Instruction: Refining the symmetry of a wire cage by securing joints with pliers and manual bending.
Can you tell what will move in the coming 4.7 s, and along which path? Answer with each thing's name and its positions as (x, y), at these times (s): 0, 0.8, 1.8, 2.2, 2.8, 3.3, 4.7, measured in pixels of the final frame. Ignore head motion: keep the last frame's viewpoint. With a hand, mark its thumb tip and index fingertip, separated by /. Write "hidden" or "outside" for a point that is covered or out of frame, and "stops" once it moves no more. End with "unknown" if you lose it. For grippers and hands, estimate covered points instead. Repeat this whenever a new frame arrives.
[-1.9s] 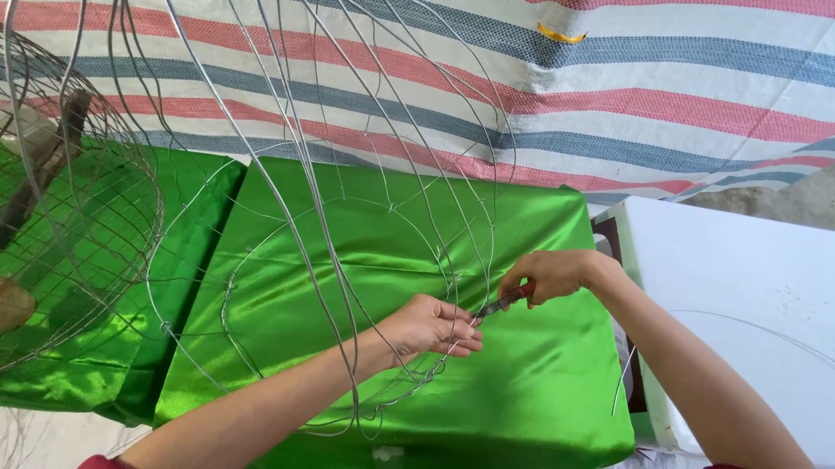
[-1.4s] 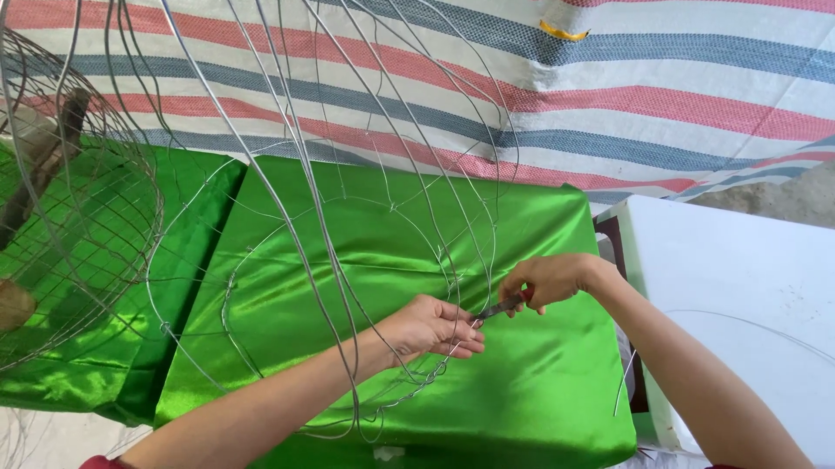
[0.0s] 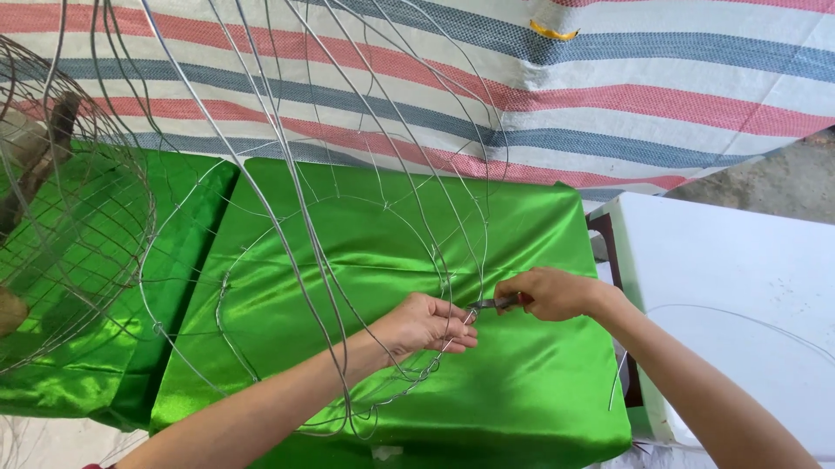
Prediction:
red-handled pliers: (514, 300) (505, 294) (503, 293) (502, 295) (501, 295) (503, 296) (553, 326)
left hand: (467, 333)/(473, 323) (469, 335)/(473, 325) (467, 335)/(471, 325) (466, 336)/(472, 327) (466, 338)/(469, 328) (467, 340)/(471, 329) (472, 298)/(474, 292)
right hand: (524, 310)/(497, 306) (526, 295)/(505, 300) (527, 285)/(505, 302) (526, 288)/(505, 303) (527, 291)/(508, 304) (531, 293)/(514, 306) (574, 333)/(559, 327)

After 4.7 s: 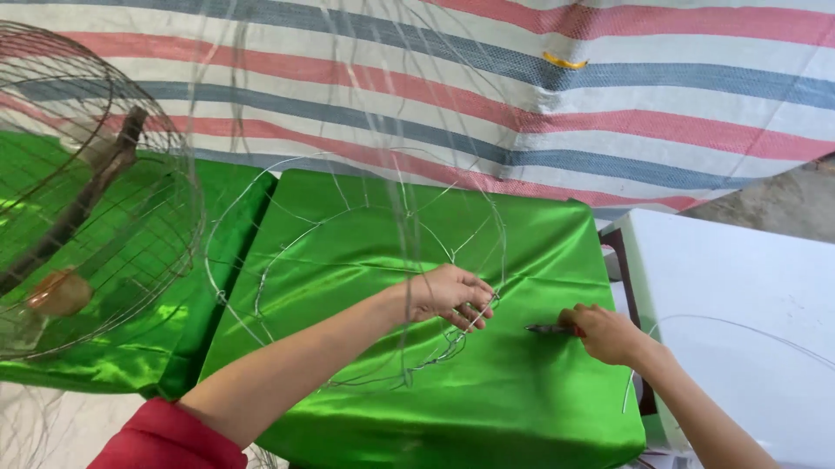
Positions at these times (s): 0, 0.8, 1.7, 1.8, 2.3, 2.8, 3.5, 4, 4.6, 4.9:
silver wire cage frame: (360, 202) (345, 194) (357, 199) (365, 197) (373, 186) (390, 195) (384, 189) stops
red-handled pliers: (566, 328) (550, 346) stops
left hand: (490, 296)/(491, 293) (76, 176)/(104, 163) (174, 184)/(229, 162) (180, 177)/(235, 164) (258, 132)/(264, 114) (259, 164)/(268, 143) (263, 237)/(254, 192) (261, 246)/(259, 192) (258, 242)/(259, 193) (260, 239)/(259, 193)
right hand: (587, 338)/(572, 333) (562, 276)/(562, 252) (509, 234)/(508, 223) (516, 229)/(514, 215) (517, 259)/(525, 225) (565, 276)/(571, 256) (512, 204)/(501, 208) (510, 195)/(501, 190) (506, 203)/(498, 195) (516, 207)/(506, 205)

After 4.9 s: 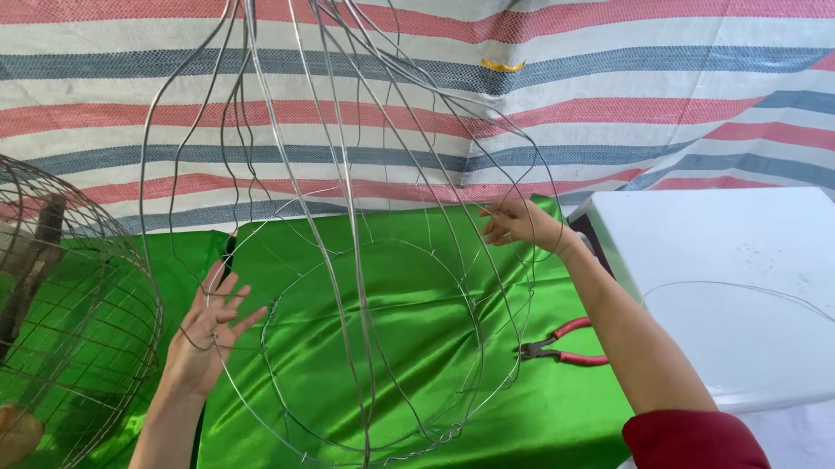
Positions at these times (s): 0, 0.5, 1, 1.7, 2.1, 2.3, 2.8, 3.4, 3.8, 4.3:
silver wire cage frame: (357, 234) (357, 238) (359, 238) (340, 213) (346, 217) (350, 217) (347, 218) (340, 218) (337, 221) (347, 220)
left hand: (231, 314)/(219, 262) (230, 310)/(219, 262) (234, 308)/(224, 263) (195, 252)/(183, 191) (215, 260)/(213, 214) (219, 261)/(217, 217) (219, 261)/(218, 218) (211, 261)/(212, 218) (210, 261)/(212, 219) (217, 264)/(220, 221)
right hand: (491, 217)/(479, 217) (530, 217)/(504, 220) (522, 241)/(507, 223) (512, 208)/(508, 196) (499, 222)/(499, 213) (515, 216)/(501, 214) (517, 209)/(494, 219) (508, 210)/(495, 203) (509, 208)/(496, 209) (501, 228)/(498, 217)

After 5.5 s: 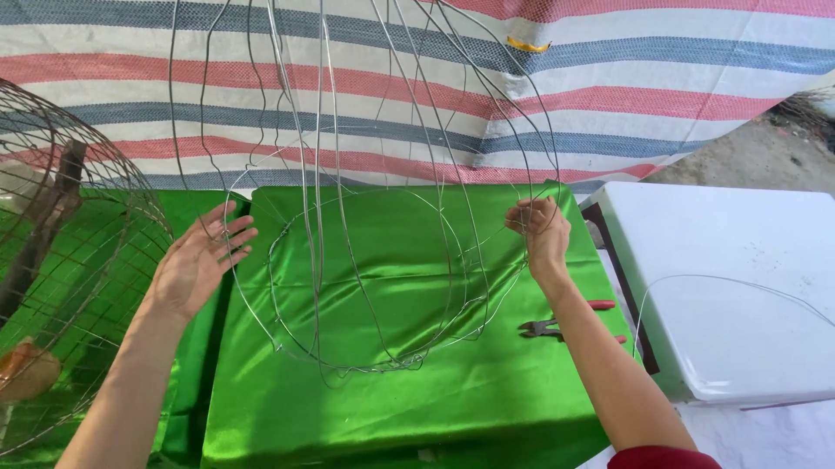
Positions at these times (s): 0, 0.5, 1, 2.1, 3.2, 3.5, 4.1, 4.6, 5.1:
silver wire cage frame: (372, 186) (378, 186) (379, 184) (396, 178) (405, 195) (405, 193) (419, 162) (428, 165) (420, 170)
left hand: (218, 227)/(232, 204) (215, 215)/(230, 203) (214, 209)/(231, 199) (498, 228)/(437, 209) (476, 195)/(486, 218) (471, 196)/(481, 219) (280, 316)/(295, 272) (309, 335)/(301, 302) (291, 304)/(251, 272)
right hand: (550, 197)/(521, 203) (563, 195)/(535, 201) (566, 206)/(537, 211) (568, 216)/(541, 219) (567, 211)/(539, 217) (569, 211)/(539, 217) (571, 212)/(544, 216) (563, 209)/(542, 217) (563, 213)/(543, 218)

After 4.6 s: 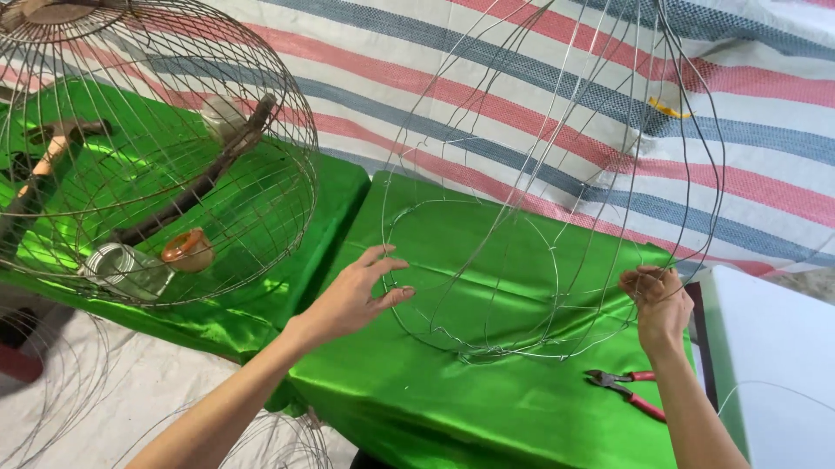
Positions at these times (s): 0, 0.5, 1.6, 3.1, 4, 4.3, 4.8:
left hand: (410, 293)/(406, 266) (396, 266)/(376, 229) (396, 263)/(378, 220) (451, 199)/(458, 191) (563, 37)/(552, 31) outside/(532, 8) (587, 26)/(568, 11)
right hand: (668, 268)/(642, 269) (666, 271)/(642, 270) outside/(830, 172) (501, 204)/(507, 226) (491, 209)/(502, 213) (492, 212)/(504, 216) (500, 210)/(511, 218)

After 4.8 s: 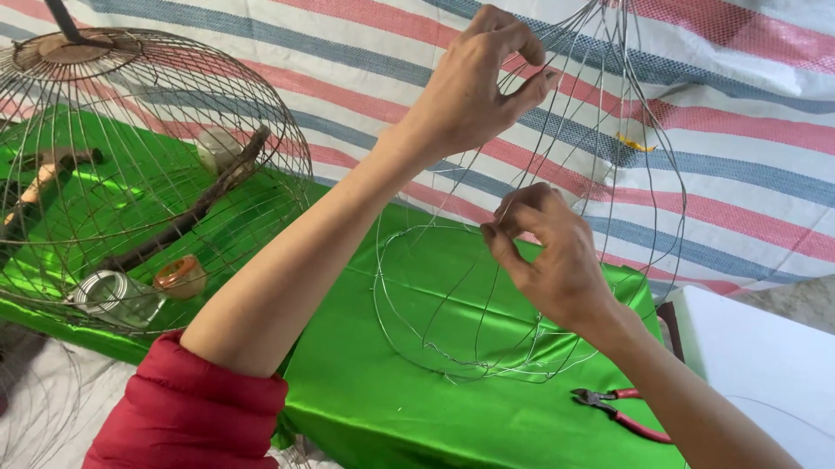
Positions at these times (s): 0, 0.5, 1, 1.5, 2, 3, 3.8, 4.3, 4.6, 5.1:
silver wire cage frame: (524, 202) (520, 201) (520, 200) (516, 196) (518, 200) (514, 208) (507, 211) (476, 214) (479, 211) (483, 212)
left hand: (555, 78)/(539, 65) (525, 123)/(504, 51) (487, 72)/(493, 61) (467, 58)/(485, 64) (457, 60)/(472, 43) (370, 141)/(374, 137) (375, 288)/(366, 279) (366, 290)/(362, 285) stops
right hand: (485, 235)/(495, 242) (491, 236)/(495, 242) (499, 237)/(505, 245) (489, 235)/(495, 244) (488, 237)/(494, 242) (493, 230)/(497, 235) (517, 227)/(507, 213) (682, 330)/(672, 327) (596, 325)/(597, 314) (574, 331)/(573, 319)

